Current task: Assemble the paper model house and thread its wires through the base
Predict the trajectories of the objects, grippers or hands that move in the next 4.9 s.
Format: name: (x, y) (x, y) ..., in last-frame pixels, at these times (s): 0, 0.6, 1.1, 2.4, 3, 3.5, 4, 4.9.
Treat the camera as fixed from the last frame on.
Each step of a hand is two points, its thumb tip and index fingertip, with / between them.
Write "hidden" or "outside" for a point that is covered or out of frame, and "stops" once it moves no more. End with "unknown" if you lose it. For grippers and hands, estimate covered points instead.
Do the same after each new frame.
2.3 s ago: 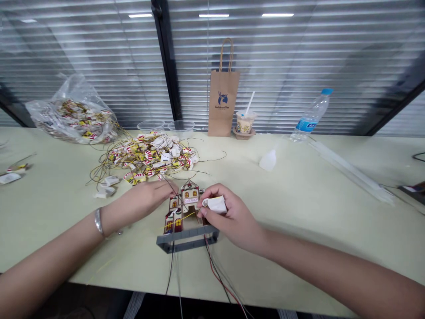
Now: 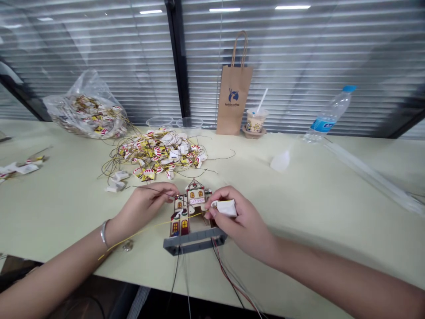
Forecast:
paper model house with gray base and wires: (194, 220) (195, 219) (193, 220) (196, 220) (196, 220) (196, 220) (196, 220) (229, 210)
small striped awning piece with yellow wire: (224, 208) (224, 210) (225, 212) (259, 137) (219, 199) (219, 196) hidden hidden
right hand: (212, 212)/(211, 205) (212, 210)/(210, 208) (211, 210)/(210, 207) (225, 154)/(228, 135) (221, 177)/(202, 117) (190, 157)/(193, 164) (211, 194)/(221, 206) (224, 187)/(225, 195)

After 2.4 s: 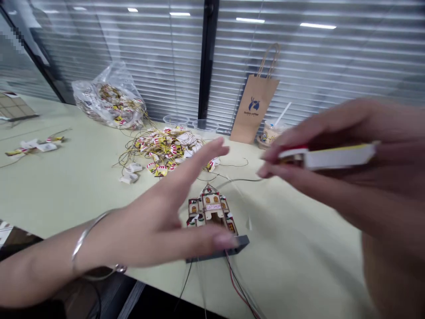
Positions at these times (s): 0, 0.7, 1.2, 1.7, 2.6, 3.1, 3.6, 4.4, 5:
paper model house with gray base and wires: (212, 223) (212, 223) (212, 223) (212, 223) (247, 221) (245, 221) (245, 218) (245, 220) (242, 222)
small striped awning piece with yellow wire: (329, 157) (252, 210) (252, 207) hidden hidden (274, 227) (262, 194) (249, 203) (244, 205)
right hand: (275, 167)/(287, 149) (261, 189)/(243, 124) (228, 163)/(229, 170) (236, 202)/(245, 216) (243, 196)/(243, 204) (241, 205)/(239, 204) (265, 203)/(250, 199) (247, 204)/(234, 196) (255, 209)/(252, 203)

